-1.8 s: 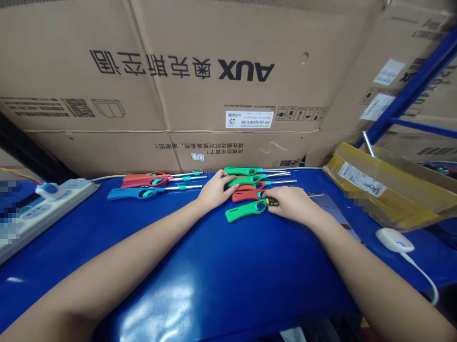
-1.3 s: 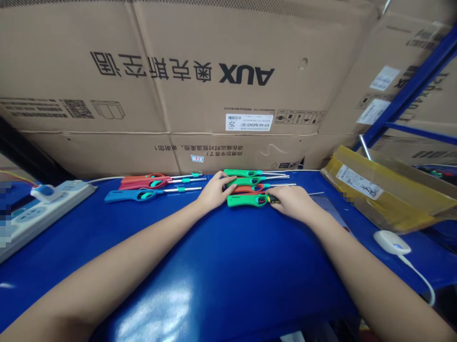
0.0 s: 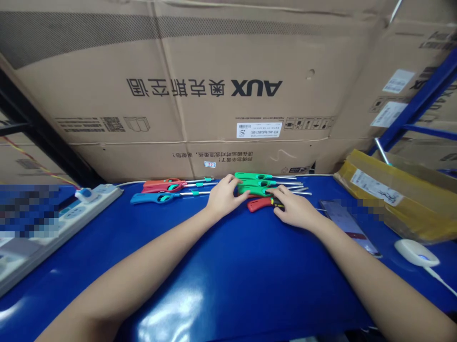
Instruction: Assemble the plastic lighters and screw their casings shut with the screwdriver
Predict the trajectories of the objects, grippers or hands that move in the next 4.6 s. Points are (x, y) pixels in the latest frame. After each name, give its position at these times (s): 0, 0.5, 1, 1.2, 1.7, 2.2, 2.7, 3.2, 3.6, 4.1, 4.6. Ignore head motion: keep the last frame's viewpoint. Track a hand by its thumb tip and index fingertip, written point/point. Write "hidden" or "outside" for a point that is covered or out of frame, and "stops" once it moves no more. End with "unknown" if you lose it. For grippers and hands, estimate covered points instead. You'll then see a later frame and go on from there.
black and yellow screwdriver: (279, 204) (274, 208) (269, 224) (264, 228) (265, 231) (267, 234) (262, 217) stops
blue lighter casing half: (154, 198) (161, 204) (218, 227) (216, 229) (237, 227) (231, 220) (243, 258) (247, 280) stops
blue lighter casing half: hidden hidden hidden hidden (234, 262) (234, 262) (234, 260) (235, 258) (236, 245) (232, 241) (236, 243)
metal nozzle tube with wired igniter: (196, 194) (206, 208) (258, 258) (262, 253) (269, 249) (269, 249) (272, 248) (272, 247) (269, 237) (267, 236) hidden
clear lighter fuel tank: hidden hidden hidden hidden (221, 249) (221, 249) (224, 245) (226, 242) (225, 236) (224, 233) (232, 240)
teal lighter trigger: (164, 199) (167, 206) (219, 230) (220, 233) (249, 262) (249, 262) (252, 259) (248, 259) (249, 247) (245, 240) (251, 243)
left hand: (245, 191)/(240, 186) (212, 211)/(214, 212) (202, 240)/(226, 216) (209, 232)/(222, 222) (226, 227)/(232, 224) (218, 216)/(220, 216) (231, 254)/(239, 256) (220, 264)/(237, 244) (230, 249)/(235, 232) (228, 233)/(234, 230) (229, 240)/(240, 235)
right hand: (276, 207)/(267, 192) (272, 211)/(265, 203) (266, 228)/(257, 224) (262, 230)/(254, 226) (254, 231)/(246, 221) (261, 236)/(269, 233) (255, 258)/(254, 242) (257, 263)/(259, 249) (257, 243)/(260, 239) (246, 235)/(241, 230) (250, 236)/(251, 240)

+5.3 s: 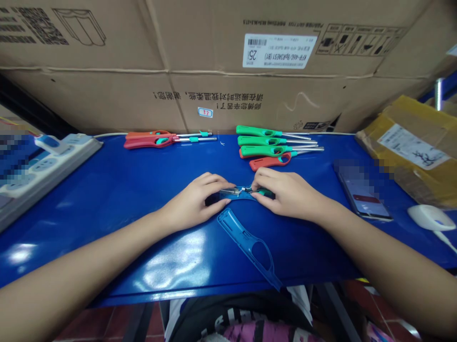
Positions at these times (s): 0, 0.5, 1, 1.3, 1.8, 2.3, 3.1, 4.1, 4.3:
blue lighter casing half: (248, 245) (248, 245) (238, 223) (237, 224) (237, 224) (237, 224) (236, 226) (232, 205) (232, 205)
blue lighter casing half: (236, 195) (243, 189) (236, 189) (239, 189) (239, 189) (241, 188) (239, 185) stops
metal nozzle tube with wired igniter: hidden (277, 194) (285, 196) (288, 189) (280, 207) (280, 207) (282, 202) stops
clear lighter fuel tank: (228, 192) (227, 189) (227, 190) (224, 188) (223, 189) (219, 188) (227, 200) (225, 193) (225, 193)
teal lighter trigger: (260, 193) (257, 193) (257, 193) (257, 193) (256, 190) (269, 196) (259, 195) stops
left hand: (230, 200)/(238, 189) (232, 222)/(246, 199) (228, 234)/(233, 213) (226, 199)/(233, 182) (225, 198)/(230, 187) (224, 194)/(223, 188) (228, 235)/(230, 217) (222, 215)/(220, 203) (222, 215)/(220, 202)
right hand: (256, 194)/(255, 192) (273, 187)/(263, 189) (276, 197)/(277, 194) (278, 192)/(279, 193) (262, 192)/(261, 190) (272, 193)/(273, 194) (276, 206)/(278, 205) (269, 207)/(269, 206) (272, 209)/(273, 208)

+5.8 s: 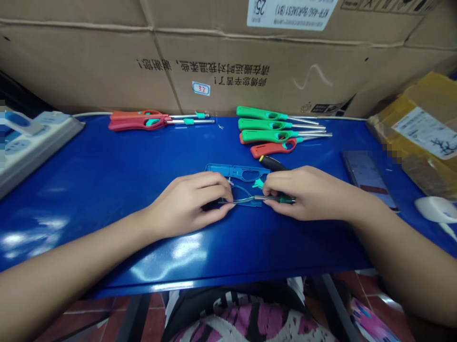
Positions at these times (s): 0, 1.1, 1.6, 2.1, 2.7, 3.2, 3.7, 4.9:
teal lighter trigger: (258, 183) (258, 183) (258, 183) (258, 183) (244, 194) (240, 194) (241, 195) (242, 199)
left hand: (230, 206)/(232, 205) (216, 209)/(222, 195) (217, 206)/(222, 193) (218, 203)/(225, 192) (223, 195)/(225, 195) (227, 194)/(229, 192) (232, 195)/(232, 194) (224, 209)/(237, 198)
right hand: (272, 202)/(273, 202) (269, 204)/(276, 200) (267, 201)/(274, 201) (269, 186)/(267, 181) (257, 195)/(257, 199) (254, 198)/(254, 200) (253, 202)/(255, 203) (255, 205)/(259, 209)

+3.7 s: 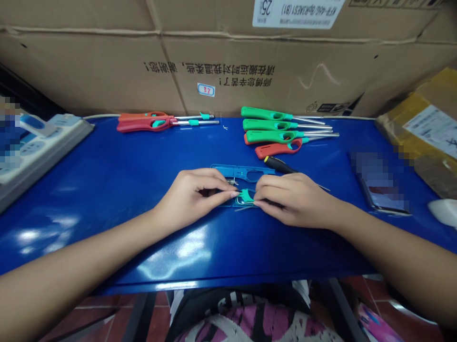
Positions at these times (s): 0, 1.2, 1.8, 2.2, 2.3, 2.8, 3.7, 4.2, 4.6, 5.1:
left hand: (237, 196)/(237, 195) (229, 210)/(241, 198) (230, 209)/(241, 199) (231, 210)/(245, 199) (231, 210)/(245, 200) (232, 209)/(243, 200) (234, 209)/(237, 198) stops
right hand: (258, 203)/(260, 204) (260, 206)/(264, 210) (261, 210)/(247, 202) (261, 208)/(249, 210) (261, 208)/(248, 210) (259, 203)/(249, 192) (267, 203)/(265, 202) (269, 202)/(266, 203) (266, 204)/(264, 206) (270, 201)/(269, 203)

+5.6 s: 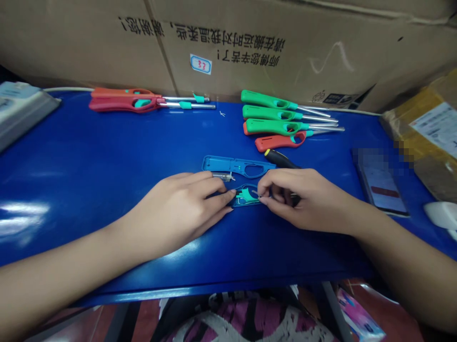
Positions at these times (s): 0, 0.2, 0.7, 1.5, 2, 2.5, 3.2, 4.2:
metal nozzle tube with wired igniter: hidden (292, 196) (286, 197) (289, 196) (293, 194) (295, 197) (277, 205) hidden
clear lighter fuel tank: (223, 177) (223, 177) (223, 177) (223, 177) (223, 177) (223, 178) (217, 181) (226, 189)
left hand: (230, 208)/(235, 197) (230, 209)/(235, 196) (231, 209)/(237, 197) (230, 207)/(235, 194) (229, 203)/(233, 191) (223, 191)/(227, 180) (215, 180)/(217, 177) (228, 195)/(233, 191)
right hand: (267, 200)/(263, 200) (279, 193)/(271, 190) (276, 198)/(280, 197) (274, 199)/(272, 198) (280, 199)/(281, 193) (270, 200)/(264, 194) (255, 206)/(250, 205) (262, 196)/(256, 195)

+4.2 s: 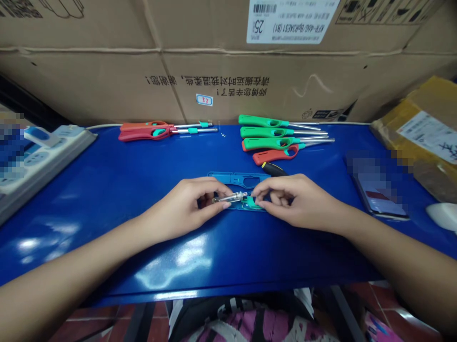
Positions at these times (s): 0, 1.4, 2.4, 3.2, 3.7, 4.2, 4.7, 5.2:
clear lighter fuel tank: (228, 199) (232, 200) (236, 205) (234, 201) stops
left hand: (230, 204)/(235, 201) (229, 206)/(242, 199) (229, 210)/(243, 202) (234, 205)/(244, 196) stops
right hand: (260, 204)/(255, 203) (258, 205)/(257, 211) (257, 209)/(258, 215) (255, 203)/(255, 207) (255, 204)/(254, 210) (256, 204)/(255, 209) stops

